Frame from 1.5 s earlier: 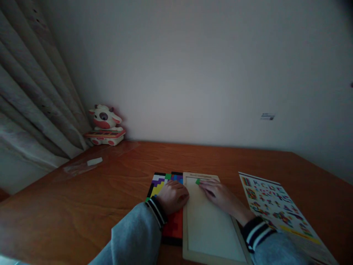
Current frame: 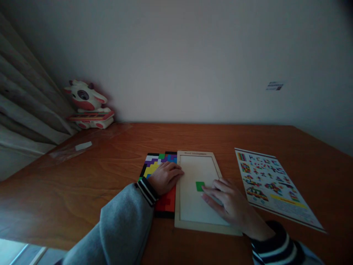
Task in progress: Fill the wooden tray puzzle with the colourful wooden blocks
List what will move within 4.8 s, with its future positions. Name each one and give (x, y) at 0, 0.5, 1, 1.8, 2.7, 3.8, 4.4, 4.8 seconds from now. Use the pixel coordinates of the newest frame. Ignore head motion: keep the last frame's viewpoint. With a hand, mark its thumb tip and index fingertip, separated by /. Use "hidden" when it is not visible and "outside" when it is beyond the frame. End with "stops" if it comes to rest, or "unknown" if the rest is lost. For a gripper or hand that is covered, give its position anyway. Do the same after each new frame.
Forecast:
green square block: (200, 186) (205, 215) stops
red Z-shaped block: hidden hidden hidden hidden (165, 179) (172, 175) (192, 163) (189, 166)
left hand: (181, 176)/(184, 174) (181, 176)/(185, 173) (180, 177)/(184, 173) (164, 196)/(166, 169) (164, 195)/(169, 186) (169, 180)/(173, 182) (183, 169)/(189, 166) (181, 171)/(188, 168)
right hand: (204, 197)/(200, 191) (212, 226)/(206, 222) (215, 228)/(211, 224) (220, 219)/(219, 205) (220, 219)/(218, 205) (192, 183)/(186, 174) (194, 161)/(193, 156) (193, 168)/(188, 162)

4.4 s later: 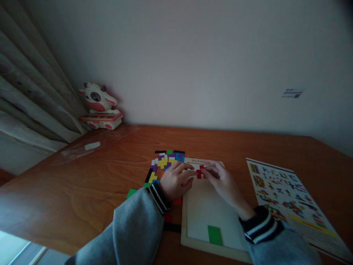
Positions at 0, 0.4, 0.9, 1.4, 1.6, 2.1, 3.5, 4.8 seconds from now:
red Z-shaped block: (201, 172) (198, 174) (196, 173) (196, 168) (197, 172) (199, 184) (206, 221) (206, 221)
right hand: (203, 170)/(202, 164) (201, 178)/(196, 171) (207, 180)/(196, 170) (203, 179)/(195, 170) (208, 182)/(196, 171) (216, 194)/(201, 175) (218, 242)/(207, 222) (221, 238)/(211, 220)

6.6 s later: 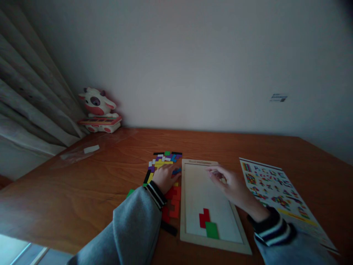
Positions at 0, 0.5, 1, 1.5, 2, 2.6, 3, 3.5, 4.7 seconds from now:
blue L-shaped block: (176, 172) (177, 171) (177, 171) (179, 172) (188, 176) (189, 180) (190, 192) (190, 207) (188, 225)
left hand: (179, 174)/(178, 170) (177, 173)/(178, 168) (177, 173)/(178, 166) (181, 174)/(182, 172) (192, 189)/(195, 182) (190, 187)/(194, 184) (191, 201)/(195, 196) (189, 219)/(196, 210) (186, 199)/(191, 194)
right hand: (210, 174)/(206, 171) (208, 174)/(203, 170) (207, 176)/(201, 173) (207, 177)/(200, 174) (206, 178)/(199, 175) (206, 179)/(199, 176) (206, 179)/(200, 176) (206, 180)/(200, 176) (218, 198)/(209, 192)

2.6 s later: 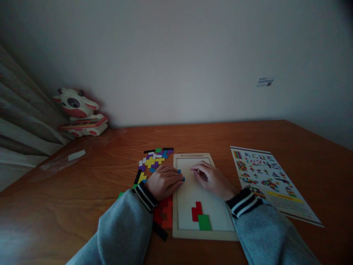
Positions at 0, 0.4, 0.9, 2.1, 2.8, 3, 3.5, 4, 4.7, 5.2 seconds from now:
green square block: (205, 222) (205, 222) (205, 222) (205, 222) (203, 224) (198, 224) (191, 226) (191, 225) (195, 204) (195, 204)
red Z-shaped block: (197, 211) (197, 211) (197, 211) (197, 211) (196, 213) (191, 212) (186, 213) (185, 213) (186, 209) (190, 195)
blue L-shaped block: (180, 175) (181, 188) (181, 203) (184, 203) stops
left hand: (181, 183)/(185, 179) (182, 197)/(186, 191) (180, 216)/(187, 206) (177, 196)/(183, 190) (178, 197)/(182, 192) (178, 197)/(182, 193) (177, 197)/(181, 194) (177, 197)/(181, 194) (177, 193)/(182, 188) (162, 162)/(162, 158)
right hand: (197, 173)/(190, 171) (197, 173)/(191, 171) (197, 173)/(191, 171) (208, 191)/(199, 186) (214, 232)/(196, 216) (210, 234)/(192, 217) (203, 235)/(184, 217) (202, 233)/(187, 219) (202, 229)/(190, 208) (202, 189)/(195, 176)

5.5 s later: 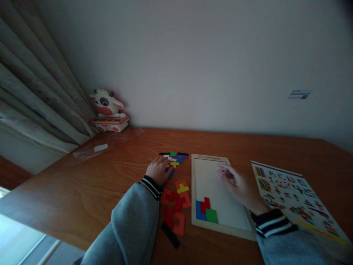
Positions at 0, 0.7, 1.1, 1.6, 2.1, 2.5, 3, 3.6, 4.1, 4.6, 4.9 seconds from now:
left hand: (173, 166)/(171, 162) (174, 167)/(172, 166) (173, 167)/(173, 165) (174, 168)/(175, 167) (174, 168)/(177, 168) (180, 172)/(180, 166) (179, 171)/(179, 169) (184, 180)/(183, 172) (184, 180)/(182, 173) (183, 176)/(182, 170) (179, 177)/(182, 168)
right hand: (221, 173)/(217, 165) (221, 178)/(217, 169) (221, 178)/(216, 169) (220, 179)/(214, 169) (219, 180)/(213, 171) stops

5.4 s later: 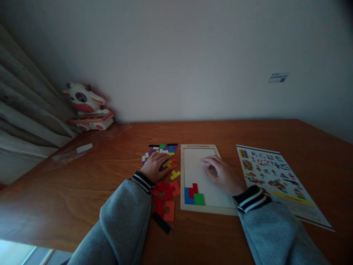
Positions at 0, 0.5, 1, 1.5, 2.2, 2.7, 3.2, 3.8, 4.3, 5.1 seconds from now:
orange L-shaped block: (173, 162) (173, 162) (178, 162) (189, 174) (192, 179) (190, 181) stops
left hand: (173, 168)/(172, 158) (170, 165)/(174, 162) (171, 165)/(175, 161) (181, 175)/(189, 172) (180, 180)/(190, 178) (182, 181)/(189, 181) (182, 180)/(190, 179) (182, 181)/(188, 182) (181, 182)/(188, 185) (172, 166)/(179, 159)
right hand: (206, 168)/(199, 161) (206, 168)/(200, 161) (204, 169)/(196, 163) (195, 178)/(191, 175) (199, 182)/(195, 182) (197, 185)/(196, 186) (195, 184)/(192, 180) (193, 188)/(192, 179) (193, 200)/(190, 177) (191, 189)/(190, 178)

